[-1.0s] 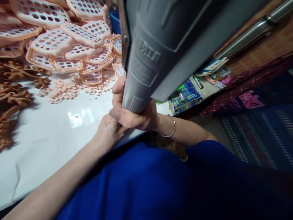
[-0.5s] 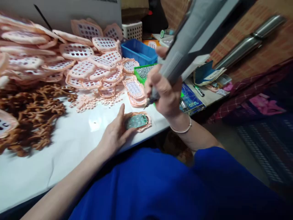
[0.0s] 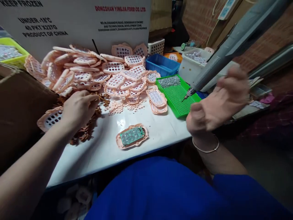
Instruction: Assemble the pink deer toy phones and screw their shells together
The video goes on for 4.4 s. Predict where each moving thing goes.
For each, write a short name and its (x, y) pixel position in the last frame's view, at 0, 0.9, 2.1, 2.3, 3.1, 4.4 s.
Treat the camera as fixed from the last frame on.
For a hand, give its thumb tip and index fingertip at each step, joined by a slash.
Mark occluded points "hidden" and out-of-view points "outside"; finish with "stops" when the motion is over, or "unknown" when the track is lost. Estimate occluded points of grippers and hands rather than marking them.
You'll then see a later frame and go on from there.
pink phone shell with green circuit board: (132, 136) (132, 136) (137, 134) (137, 134) (137, 134) (141, 108)
brown plastic antler piece: hidden (129, 125) (148, 130) (148, 130) (149, 130) (137, 96)
left hand: (104, 101)/(102, 104) (135, 124)/(134, 124) (142, 142)/(143, 127) (142, 141)/(144, 126) (142, 142)/(137, 115) (146, 106)/(149, 103)

